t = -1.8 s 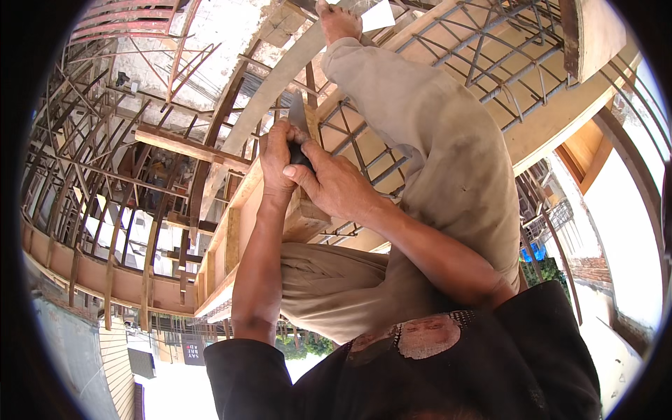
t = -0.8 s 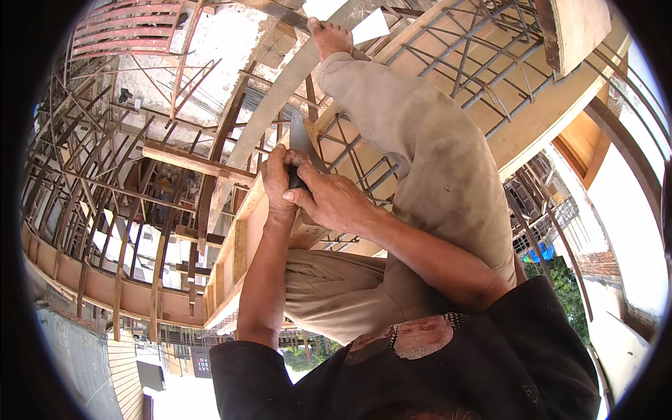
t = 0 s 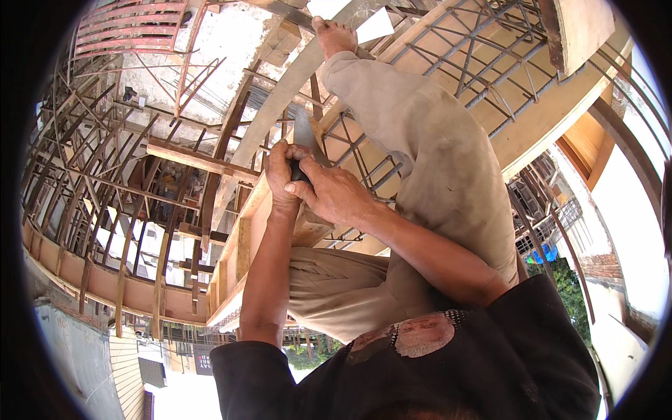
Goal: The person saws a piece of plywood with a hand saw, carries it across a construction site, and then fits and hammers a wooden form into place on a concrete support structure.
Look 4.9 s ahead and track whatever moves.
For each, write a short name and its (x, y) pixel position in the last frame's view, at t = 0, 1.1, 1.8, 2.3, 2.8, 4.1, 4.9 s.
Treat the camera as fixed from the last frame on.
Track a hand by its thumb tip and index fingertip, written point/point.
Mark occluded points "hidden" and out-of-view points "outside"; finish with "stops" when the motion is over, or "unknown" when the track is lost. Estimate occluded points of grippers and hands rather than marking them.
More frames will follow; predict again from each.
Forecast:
left hand: (282, 142)/(292, 140) (306, 144)/(297, 136) (309, 138)/(290, 129) (297, 143)/(293, 134) (291, 138)/(297, 137) (308, 144)/(298, 138) (306, 144)/(291, 131)
right hand: (292, 186)/(307, 169) (302, 175)/(314, 160) (296, 169)/(311, 158) (296, 178)/(310, 163) (300, 173)/(313, 158) (293, 183)/(307, 166) (288, 173)/(304, 160)

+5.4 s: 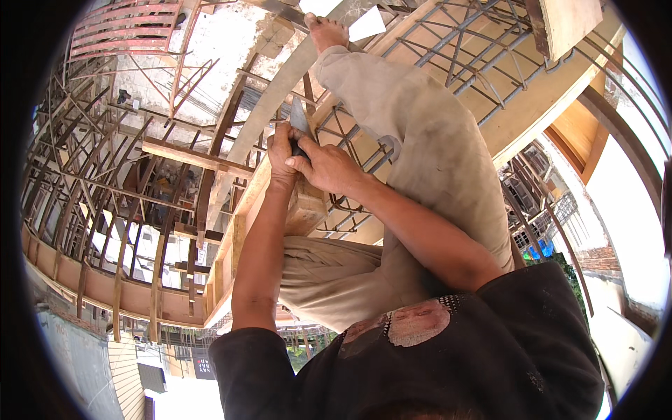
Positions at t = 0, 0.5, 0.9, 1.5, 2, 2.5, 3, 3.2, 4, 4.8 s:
left hand: (306, 139)/(289, 126) (304, 145)/(289, 134) (301, 135)/(288, 126) (295, 139)/(286, 131) (279, 131)/(288, 141) (298, 134)/(283, 125) (288, 134)/(281, 125) (283, 135)/(274, 129) (289, 130)/(284, 125) (284, 129)/(279, 125)
right hand: (291, 163)/(302, 146) (294, 165)/(308, 154) (290, 162)/(305, 151) (287, 168)/(304, 158) (279, 171)/(296, 157) (278, 158)/(294, 141) (278, 156)/(293, 139) (271, 155)/(285, 137) (281, 155)/(294, 134) (279, 151)/(293, 140)

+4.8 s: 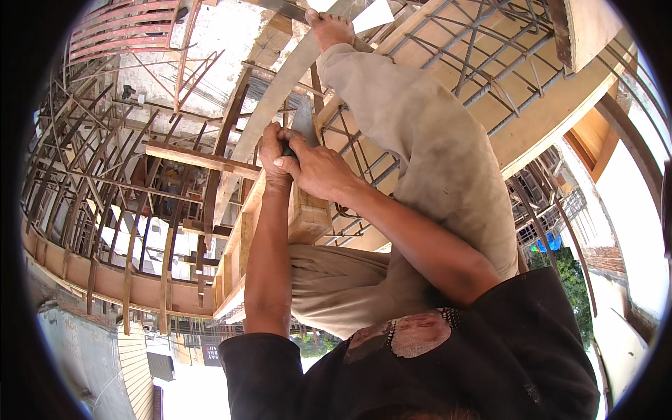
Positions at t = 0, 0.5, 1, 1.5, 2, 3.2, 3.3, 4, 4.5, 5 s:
hand saw with black handle: (302, 123) (300, 123) (302, 128) (306, 125) (302, 126) (295, 131) (298, 130) (249, 220) hidden (648, 246)
left hand: (284, 135)/(279, 130) (286, 137)/(281, 133) (292, 142)/(284, 137) (290, 127)/(286, 123) (280, 132)/(278, 127) (240, 153)/(268, 148) (241, 167)/(265, 147) (259, 184)/(264, 163) (251, 253)/(242, 240) (269, 215)/(262, 206)
right hand: (278, 164)/(293, 149) (281, 162)/(293, 146) (285, 170)/(295, 152) (284, 158)/(297, 140) (276, 161)/(286, 138) (264, 191)/(279, 174) (263, 196)/(279, 177) (286, 243)/(287, 193) (572, 329)/(576, 258) (594, 168)/(614, 166)

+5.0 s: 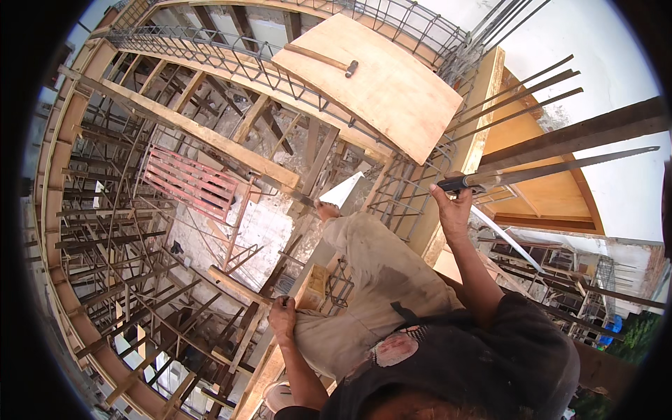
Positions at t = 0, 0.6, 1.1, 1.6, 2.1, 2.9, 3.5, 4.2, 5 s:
hand saw with black handle: (536, 172) (490, 164) (465, 173) (459, 165) (457, 168) stops
left hand: (291, 299)/(287, 298) (289, 299)/(286, 299) (290, 299)/(287, 299) (292, 300)/(288, 300) (293, 297)/(291, 298) (299, 296)/(296, 297) (311, 198)/(301, 191) (367, 79)/(365, 64) (354, 80)/(362, 66)
right hand: (430, 190)/(444, 178) (423, 220)/(434, 220) (418, 207)/(427, 204) (413, 185)/(424, 184) (422, 193)/(433, 186) (400, 192)/(413, 187) (399, 197)/(407, 201) (392, 210)/(397, 222) (383, 214)/(384, 223)

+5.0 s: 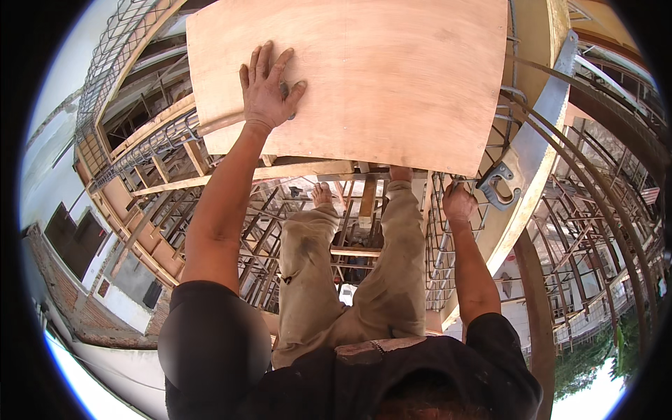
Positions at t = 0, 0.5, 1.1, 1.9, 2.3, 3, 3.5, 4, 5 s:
left hand: (305, 83)/(294, 51) (303, 84)/(291, 51) (297, 82)/(289, 48) (299, 68)/(285, 35) (300, 66)/(285, 34) (295, 64)/(281, 32) (291, 57)/(277, 27) (307, 58)/(310, 38) (322, 48)/(313, 27)
right hand: (451, 185)/(456, 191) (451, 186)/(456, 188) (447, 183)/(453, 187) (455, 170)/(460, 174) (458, 170)/(460, 175) (455, 170)/(459, 174) (460, 169)/(463, 178) (474, 171)/(479, 178) (467, 161)/(474, 164)

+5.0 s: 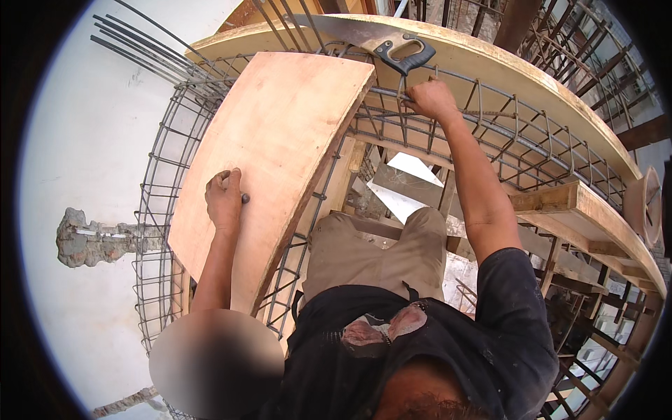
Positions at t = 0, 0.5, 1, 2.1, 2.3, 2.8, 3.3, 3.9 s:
wooden-handled hammer: (245, 199) (245, 199) (230, 213) (613, 154) (603, 145) (606, 173) stops
rectangular plywood form panel: (262, 157) (262, 157) (262, 157) (262, 157) (262, 157) (262, 157) (259, 174) (254, 184)
left hand: (236, 169)/(231, 175) (228, 165)/(233, 172) (235, 205)/(228, 205) (362, 221)/(360, 205) (336, 239)/(335, 224) (239, 232)/(239, 221) (197, 254)/(184, 259) (204, 265)/(218, 256)
right hand: (407, 104)/(414, 99) (412, 106)/(419, 98) (395, 187)/(399, 173) (606, 179)/(611, 180) (604, 167)/(606, 167) (549, 131)/(549, 123) (330, 134)/(346, 129) (320, 135)/(322, 124)

